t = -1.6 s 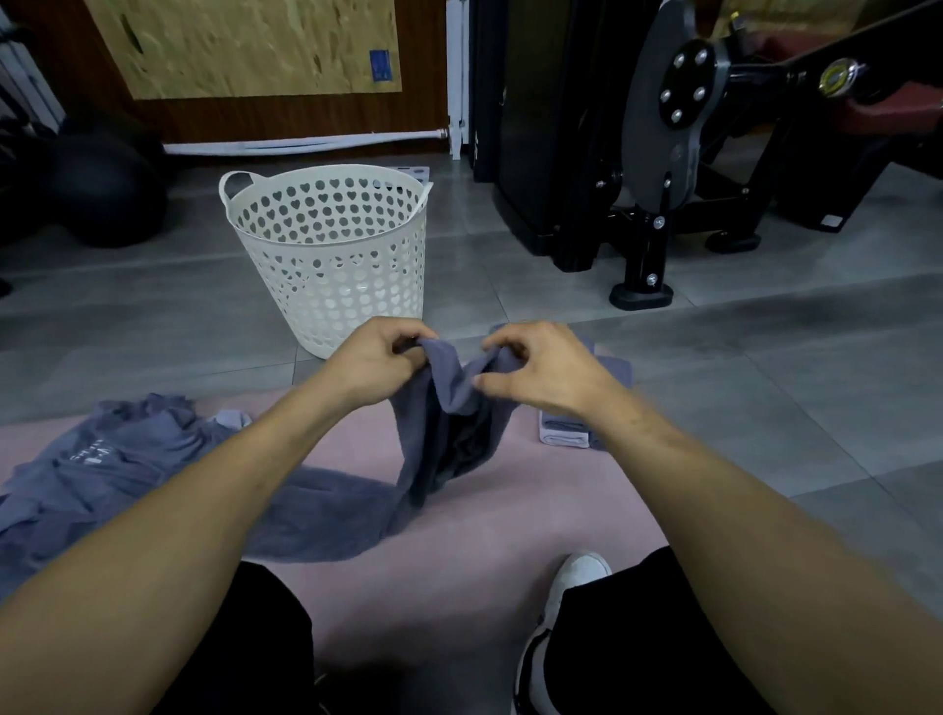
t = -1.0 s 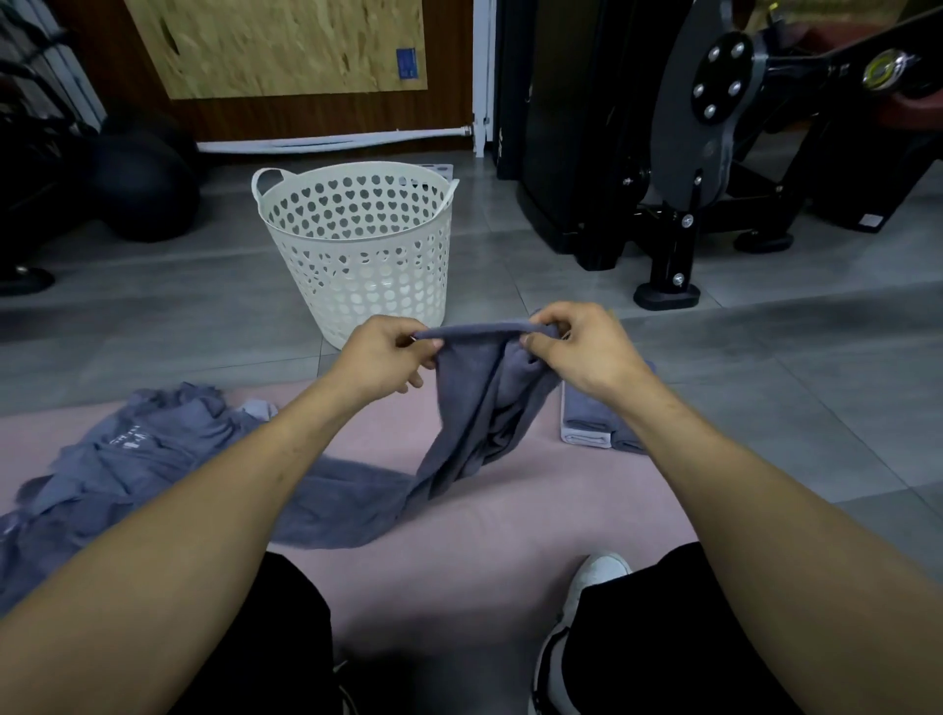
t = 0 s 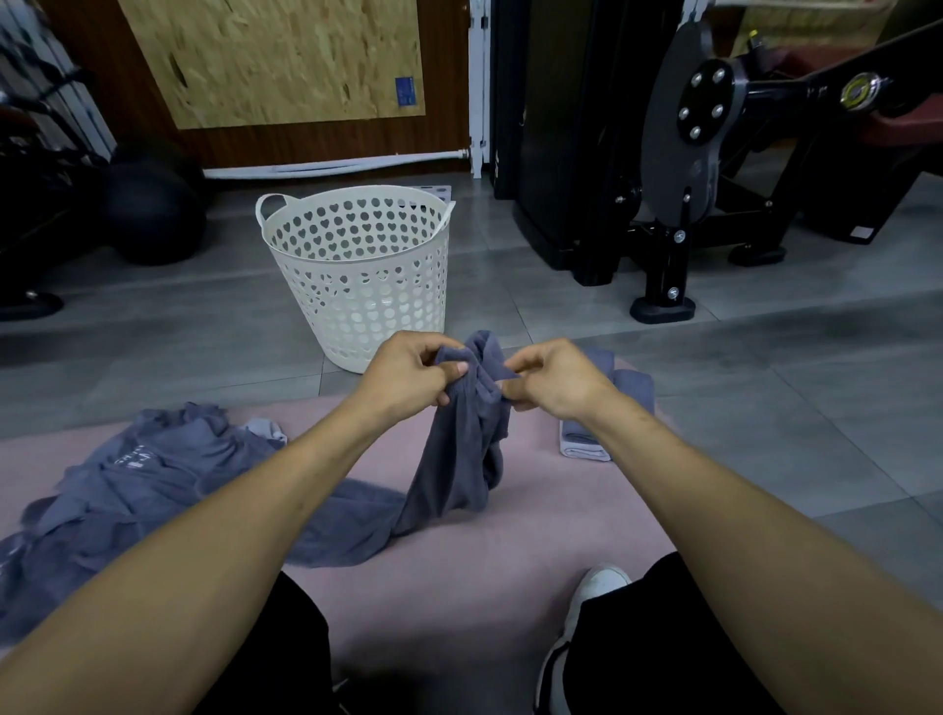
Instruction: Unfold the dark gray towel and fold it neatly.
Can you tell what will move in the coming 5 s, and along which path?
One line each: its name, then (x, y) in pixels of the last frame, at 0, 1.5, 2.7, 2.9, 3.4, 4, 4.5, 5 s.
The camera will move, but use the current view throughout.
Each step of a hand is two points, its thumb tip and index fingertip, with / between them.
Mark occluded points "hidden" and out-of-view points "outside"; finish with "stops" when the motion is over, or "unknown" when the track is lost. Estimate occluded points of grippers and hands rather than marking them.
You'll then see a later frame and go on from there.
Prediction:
dark gray towel with white logo: (454, 454) (368, 70) outside (375, 3) (375, 315) (426, 536) (421, 505) (427, 528)

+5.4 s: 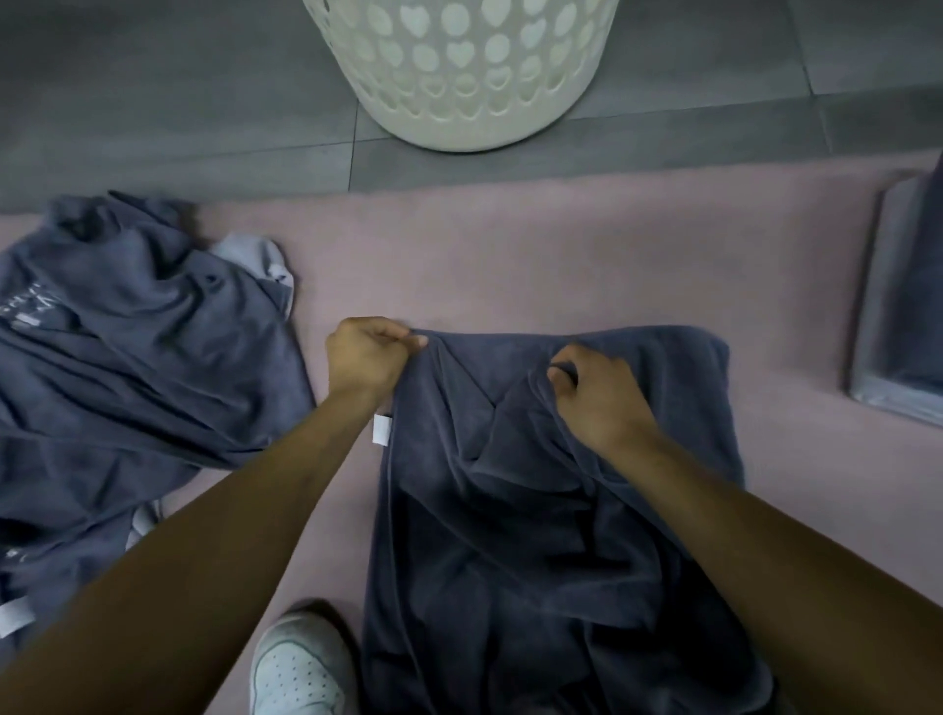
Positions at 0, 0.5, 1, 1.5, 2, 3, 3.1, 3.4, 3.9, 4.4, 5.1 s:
dark gray towel with white logo: (542, 523) (550, 531) (551, 527) (558, 537) (602, 535) (607, 536) (609, 536) (609, 537) (608, 540) (609, 542) (606, 568)
left hand: (426, 339)/(415, 338) (419, 338)/(410, 324) (412, 341)/(411, 328) (519, 366)/(522, 366) (604, 378)/(610, 382) (594, 398)/(606, 394) (596, 399)/(606, 393) (596, 398)/(604, 394) (609, 383)/(614, 382) (605, 385)/(610, 388) (596, 372)/(606, 381)
right hand: (565, 365)/(560, 384) (560, 363)/(557, 379) (558, 369)/(557, 381) (604, 367)/(593, 366) (727, 352)/(721, 348) (773, 342)/(756, 332) (780, 344)/(761, 331) (711, 357)/(708, 342) (756, 339)/(753, 334) (752, 339)/(767, 338) (731, 376)/(729, 376)

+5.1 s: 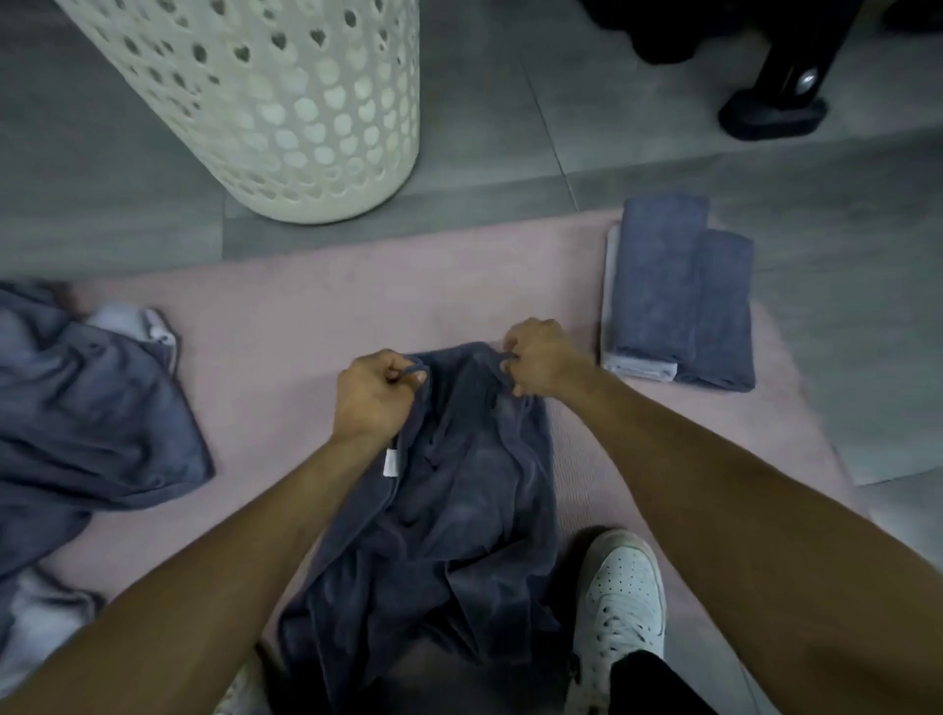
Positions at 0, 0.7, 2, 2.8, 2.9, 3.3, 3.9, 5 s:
dark gray towel with white logo: (449, 516) (284, 306) outside (412, 683) (421, 709) (413, 650) (439, 641) (447, 535)
right hand: (508, 362)/(511, 363) (713, 367)/(697, 467) outside outside outside (593, 673)/(593, 674) (596, 525)/(595, 516) (519, 425)/(522, 409)

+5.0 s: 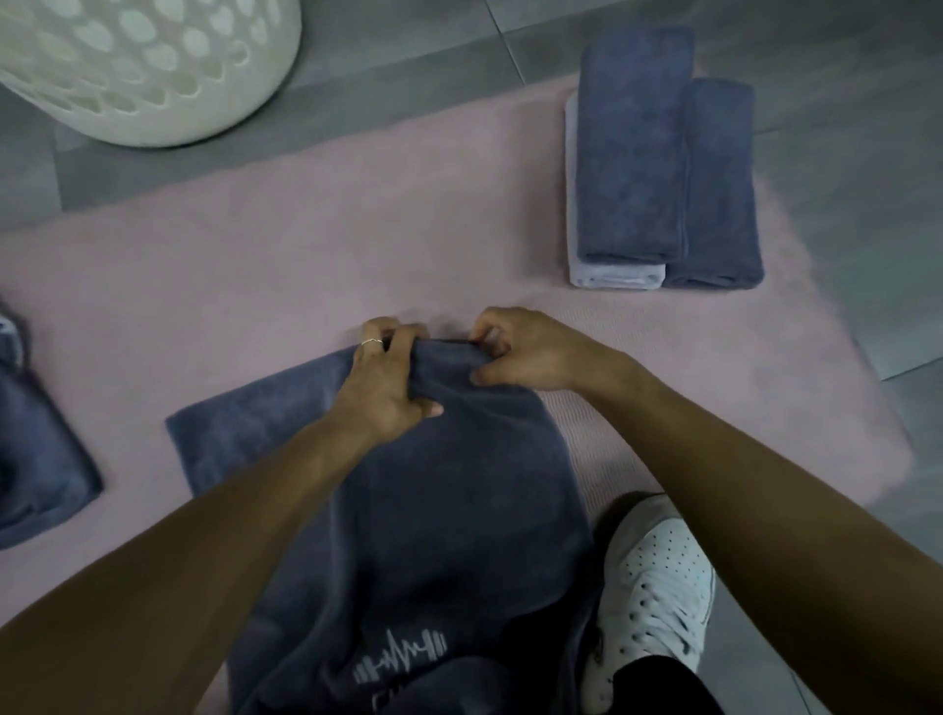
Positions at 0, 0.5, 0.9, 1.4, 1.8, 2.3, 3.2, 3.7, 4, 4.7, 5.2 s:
left hand: (439, 404)/(422, 329) (444, 370)/(456, 366) (456, 381)/(444, 378) (456, 355)/(440, 383) (459, 360)/(446, 378) (447, 392)/(448, 381) (448, 379)/(454, 362) (443, 347)/(447, 336) (454, 339)/(447, 318) (401, 413)/(421, 398) (422, 686)/(468, 698)
right hand: (473, 374)/(476, 353) (506, 405)/(508, 418) (489, 419)/(509, 408) (486, 435)/(507, 425) (472, 428)/(490, 416) (484, 464)/(496, 451) (491, 351)/(496, 342) (542, 336)/(528, 315) (524, 341)/(527, 323) (502, 359)/(500, 345) outside/(628, 681)

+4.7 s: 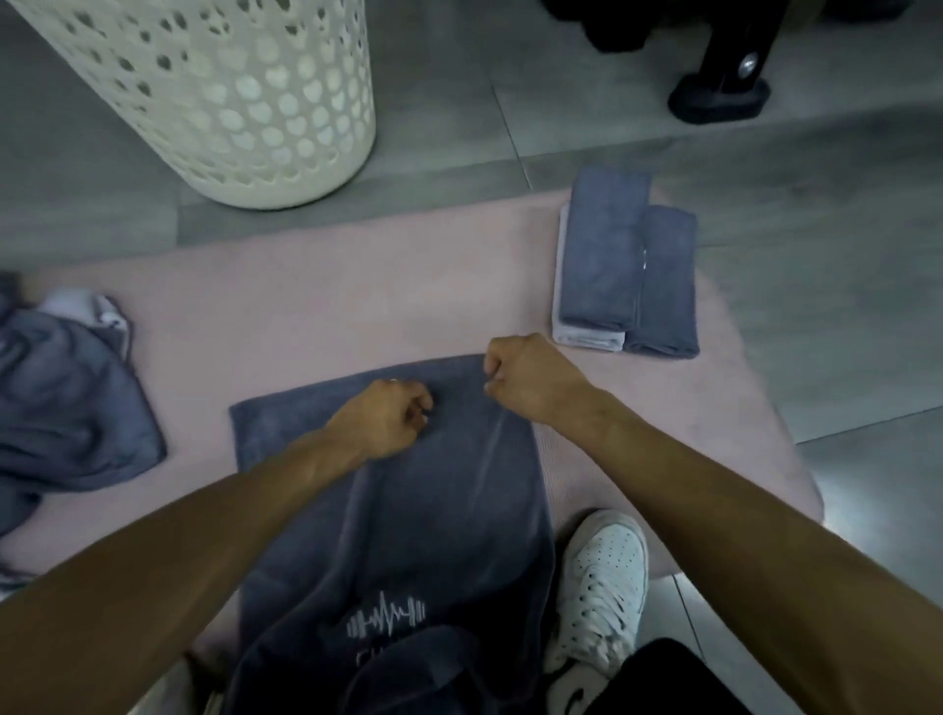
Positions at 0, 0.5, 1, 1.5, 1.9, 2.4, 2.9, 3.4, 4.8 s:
dark gray towel with white logo: (395, 531) (395, 531) (400, 509) (391, 508) (388, 504) (387, 505) (391, 504) (398, 496) (402, 491)
left hand: (412, 416)/(428, 409) (410, 590)/(442, 592) outside outside/(472, 708) (467, 707)/(471, 709) (477, 704)/(478, 693) (447, 704)/outside outside outside
right hand: (493, 381)/(493, 371) (572, 601)/(546, 563) outside/(534, 701) (500, 683)/(503, 681) (508, 647)/(494, 633) (498, 678)/(481, 664) (485, 693)/(478, 685) outside/(418, 677) outside/(400, 700)

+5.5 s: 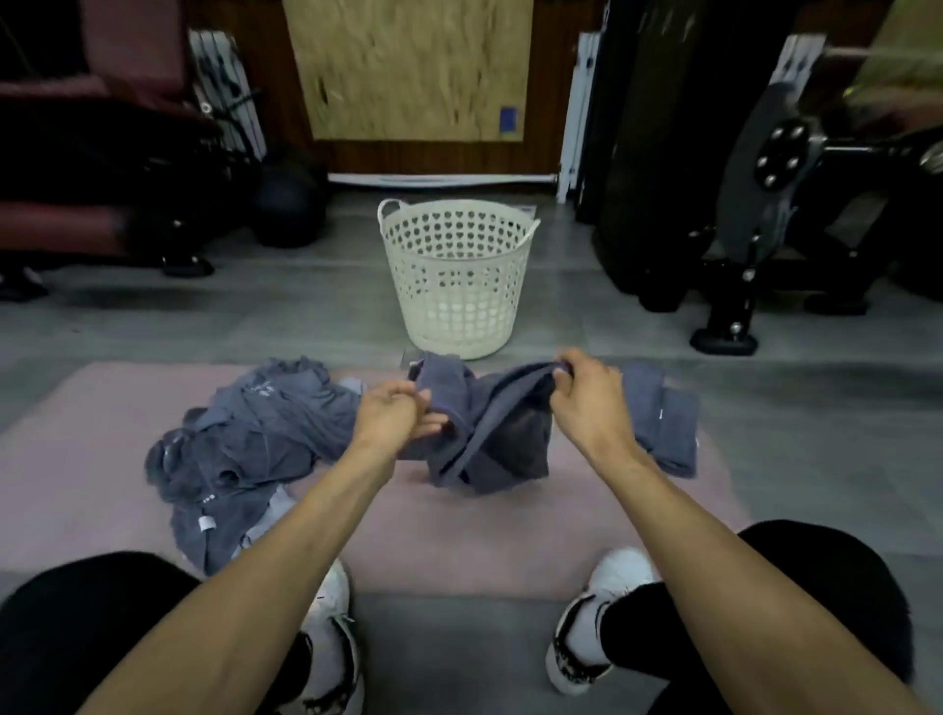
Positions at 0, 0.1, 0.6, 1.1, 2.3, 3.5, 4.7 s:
dark gray towel with white logo: (486, 423) (491, 416) (491, 484) (470, 326) (486, 488) (503, 494) (487, 449)
left hand: (418, 389)/(417, 390) (400, 342)/(398, 346) (407, 348)/(412, 343) (371, 323)/(378, 318) (441, 468)/(444, 466) (548, 459)/(549, 458) (511, 395)/(516, 393)
right hand: (567, 366)/(557, 366) (591, 338)/(577, 335) (587, 335)/(579, 341) (578, 314)/(570, 313) (546, 462)/(546, 467) (574, 472)/(570, 469) (553, 471)/(552, 485)

